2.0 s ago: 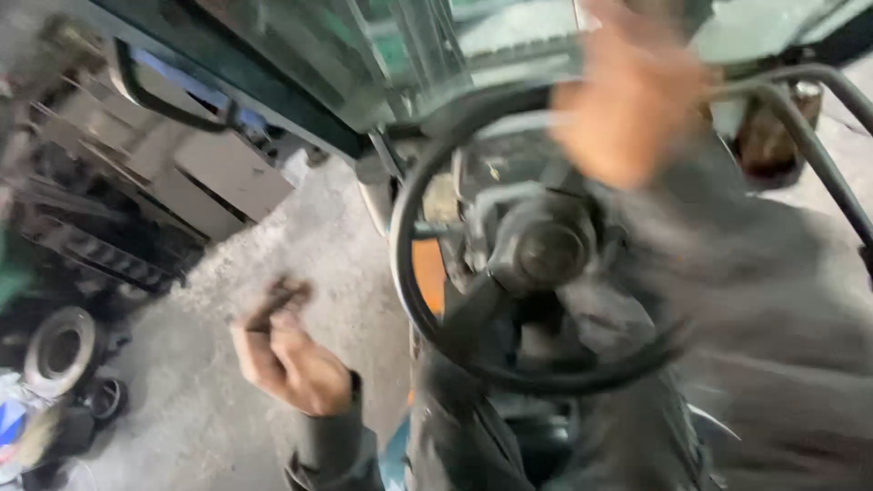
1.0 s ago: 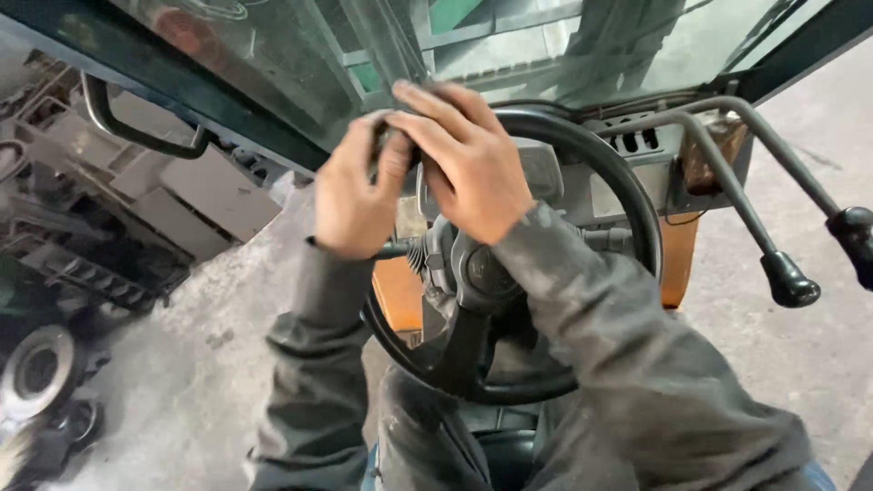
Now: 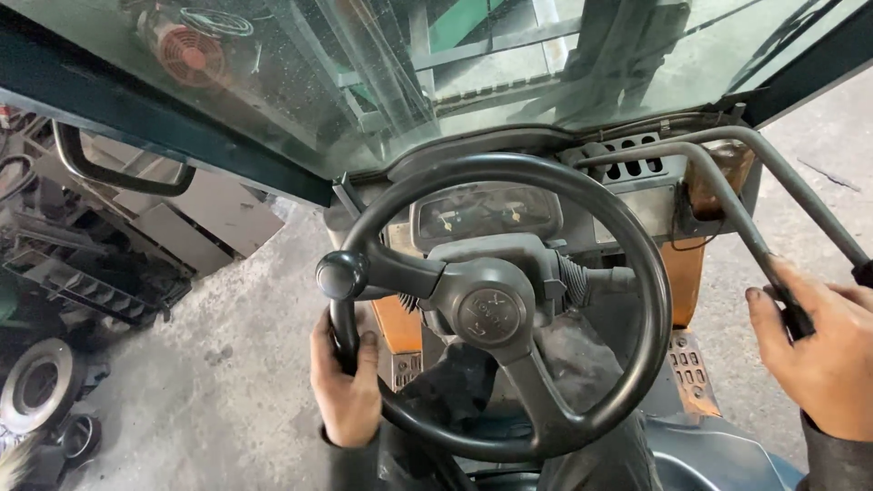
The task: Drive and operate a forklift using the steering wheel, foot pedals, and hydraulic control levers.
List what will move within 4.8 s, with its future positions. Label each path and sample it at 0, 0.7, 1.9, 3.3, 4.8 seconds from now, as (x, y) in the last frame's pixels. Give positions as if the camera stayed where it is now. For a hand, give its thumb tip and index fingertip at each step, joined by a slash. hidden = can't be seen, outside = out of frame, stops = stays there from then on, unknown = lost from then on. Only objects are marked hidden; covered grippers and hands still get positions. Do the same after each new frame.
left hand: (367, 335)/(330, 301) (375, 357)/(348, 288) (375, 357)/(343, 296) (684, 228)/(673, 215) unknown

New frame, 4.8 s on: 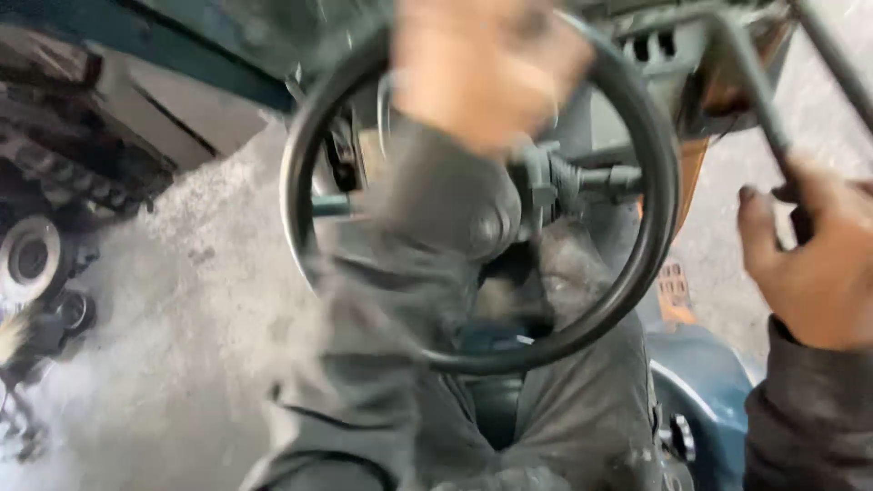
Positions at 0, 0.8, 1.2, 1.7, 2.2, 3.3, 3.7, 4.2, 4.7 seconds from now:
black steering wheel with spinner knob: hidden (471, 222) (486, 236) stops
teal forward/reverse stalk: (329, 205) (329, 205) (329, 205) (329, 205) (329, 205) (329, 205) (329, 205) (329, 205) (350, 219)
shorter hydraulic lever with black knob: (764, 109) (746, 122) (752, 134) (742, 136) (759, 118) (763, 131) stops
longer hydraulic lever with black knob: (839, 65) (845, 97) (859, 109) (834, 115) (848, 96) (869, 116) stops
right hand: (754, 209)/(784, 185) (741, 212)/(778, 187) (743, 221)/(781, 190) (736, 218)/(769, 195) (754, 211)/(785, 188) (762, 212)/(792, 199) (762, 217)/(791, 206) (760, 216)/(791, 197) (765, 222)/(792, 206)

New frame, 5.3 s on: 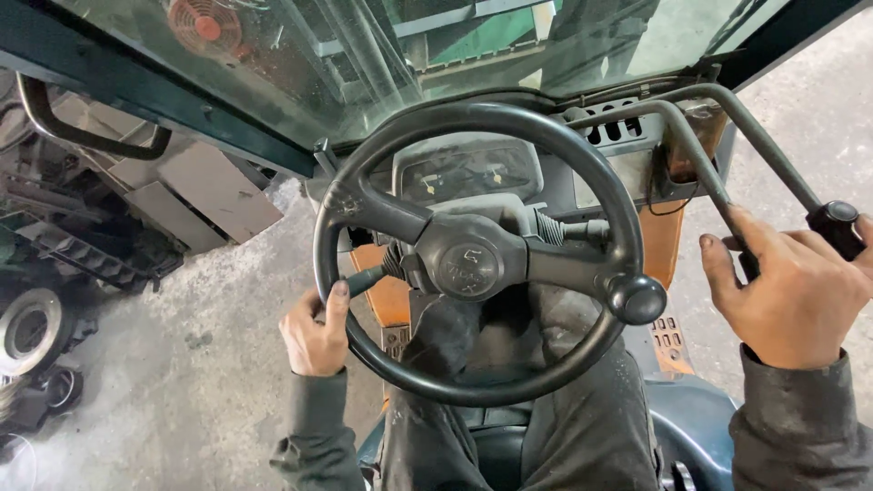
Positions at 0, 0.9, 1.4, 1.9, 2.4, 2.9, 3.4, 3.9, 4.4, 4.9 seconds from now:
black steering wheel with spinner knob: (475, 262) (472, 239) (472, 250) stops
shorter hydraulic lever with black knob: (711, 179) (704, 162) (697, 160) (702, 165) (696, 155) (697, 150) (695, 153) stops
longer hydraulic lever with black knob: (777, 160) (767, 143) (769, 140) (769, 142) (770, 139) (765, 131) (760, 130) (755, 131) stops
left hand: (343, 287)/(335, 284) (400, 343)/(392, 332) (658, 302)/(690, 261) (502, 415)/(512, 382) (364, 319)/(359, 290) (393, 348)/(389, 329) (399, 345)/(386, 329) (395, 343)/(383, 334) stops
right hand: (724, 256)/(738, 237) (719, 243)/(736, 224) (715, 228)/(734, 213) (716, 227)/(736, 211) (713, 224)/(736, 211) (711, 215)/(732, 200) (708, 218)/(728, 201) (718, 221)/(731, 213) (719, 222)/(732, 208) (713, 218)/(728, 208)

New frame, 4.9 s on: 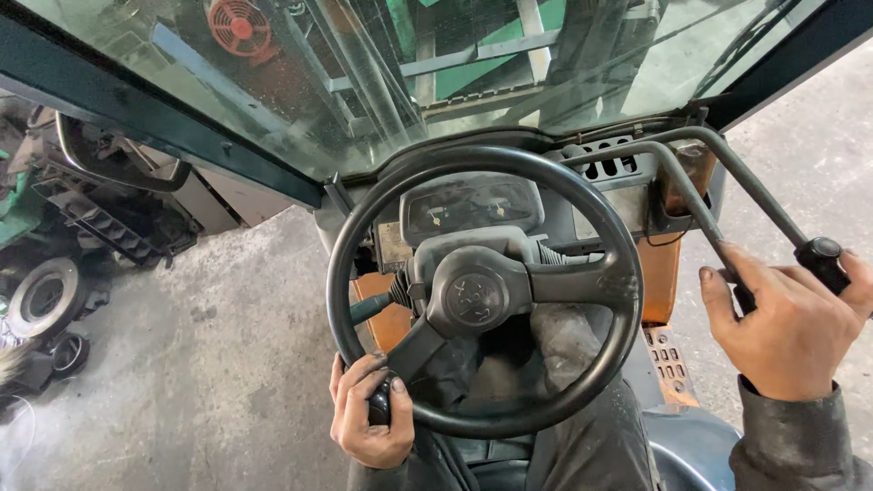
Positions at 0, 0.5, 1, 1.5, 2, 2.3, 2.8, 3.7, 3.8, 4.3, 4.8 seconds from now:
black steering wheel with spinner knob: (480, 295) (481, 294) (482, 295) (481, 297) (476, 298) (480, 307) (487, 301) (468, 312) (469, 304) (471, 294) (476, 295)
teal forward/reverse stalk: (368, 307) (368, 307) (368, 307) (368, 307) (370, 312) (365, 289) stops
shorter hydraulic lever with black knob: (698, 207) (699, 208) (700, 212) (703, 212) (705, 218) (707, 224) (708, 228) (696, 244) (700, 246) (702, 239) (709, 250)
longer hydraulic lever with black knob: (761, 195) (762, 197) (769, 202) (776, 205) (784, 212) (788, 219) (804, 232) (786, 258) (787, 266) (777, 248) (795, 262)
left hand: (393, 380)/(386, 373) (394, 379)/(387, 372) (396, 381)/(387, 374) (396, 382)/(388, 376) (341, 350)/(335, 321) (362, 357)/(314, 312) (531, 162)/(528, 125) (621, 261)/(637, 233) (503, 169)/(502, 135) (651, 328)/(673, 290) (530, 422)/(533, 398)
right hand: (718, 278)/(733, 269) (719, 277)/(732, 270) (716, 278)/(732, 267) (716, 276)/(735, 267) (716, 283)/(735, 272) (718, 284)/(735, 276) (705, 283)/(721, 269) (703, 304)/(714, 291) (704, 310)/(712, 293) (713, 309)/(717, 304) (720, 315)/(718, 306)

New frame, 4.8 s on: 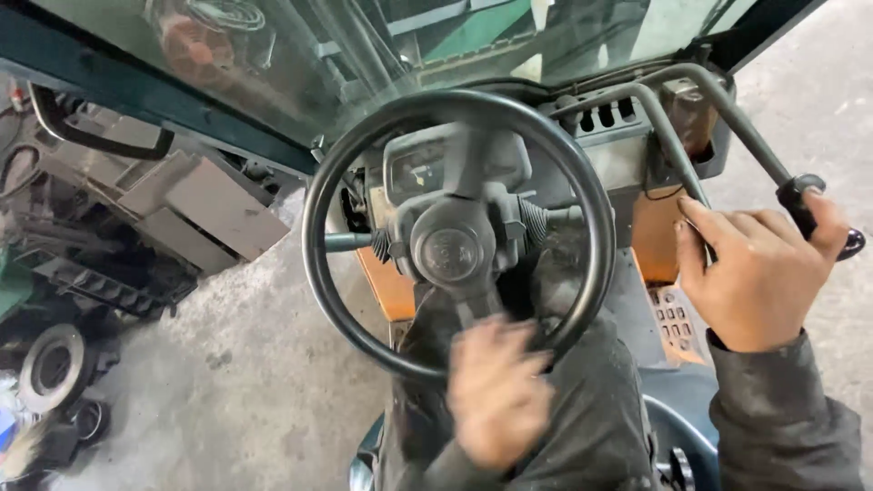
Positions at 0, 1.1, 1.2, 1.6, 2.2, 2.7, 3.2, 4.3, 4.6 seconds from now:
black steering wheel with spinner knob: (457, 243) (456, 243) (461, 248) (453, 255) (440, 262) (436, 248) (427, 251) (444, 246) (482, 224)
shorter hydraulic lever with black knob: (679, 158) (689, 164) (693, 167) (675, 171) (640, 175) stops
longer hydraulic lever with black knob: (750, 135) (758, 158) (768, 159) (731, 161) (607, 197) stops
left hand: (524, 360)/(523, 335) (330, 189)/(324, 148) (338, 287)/(334, 258) (559, 389)/(559, 357) (325, 264)/(335, 261) (365, 363)/(362, 345) (345, 384)/(346, 367) (373, 405)/(369, 391) (346, 408)/(346, 394)
right hand: (703, 229)/(701, 220) (712, 242)/(705, 229) (715, 239)/(709, 229) (694, 234)/(698, 220) (391, 443)/(366, 410) (279, 263)/(274, 255) (371, 391)/(349, 374) (416, 379)/(405, 366) (505, 139)/(514, 134)

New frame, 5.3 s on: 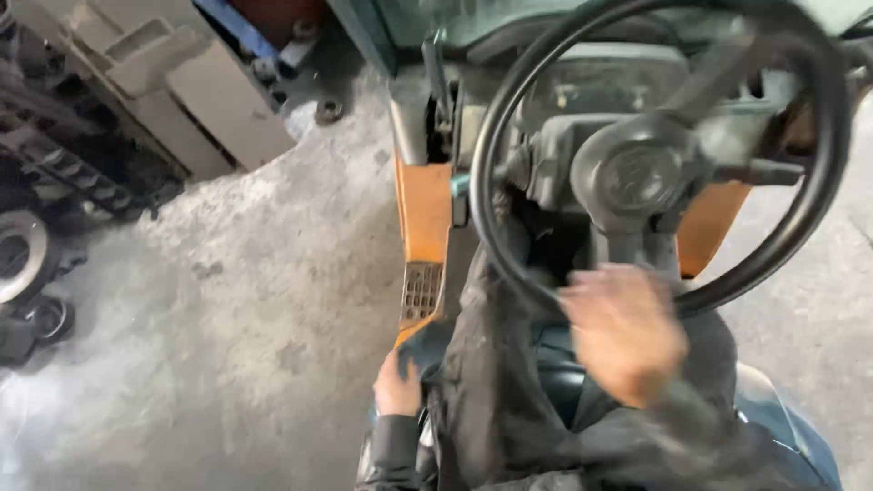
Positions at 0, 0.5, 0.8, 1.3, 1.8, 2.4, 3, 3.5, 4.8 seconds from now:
black steering wheel with spinner knob: (649, 161) (628, 166) (604, 165) (615, 184) (620, 165) (594, 166) (592, 174) (627, 155) (622, 183)
shorter hydraulic lever with black knob: outside outside outside outside (863, 123) (857, 129) (842, 136) outside outside
left hand: (405, 370)/(395, 357) (412, 400)/(405, 386) (408, 398)/(401, 385) (449, 250)/(423, 213) (586, 302)/(587, 234) (769, 149)/(783, 132) (772, 85)/(790, 63) (738, 286)/(771, 256) (793, 276)/(818, 247)
right hand: (637, 354)/(628, 318) (658, 215)/(652, 207) (460, 235)/(447, 220) (650, 293)/(654, 269) (831, 196)/(857, 176) (865, 210)/(863, 195) (854, 227)/(853, 206) (869, 215)/(862, 200) outside

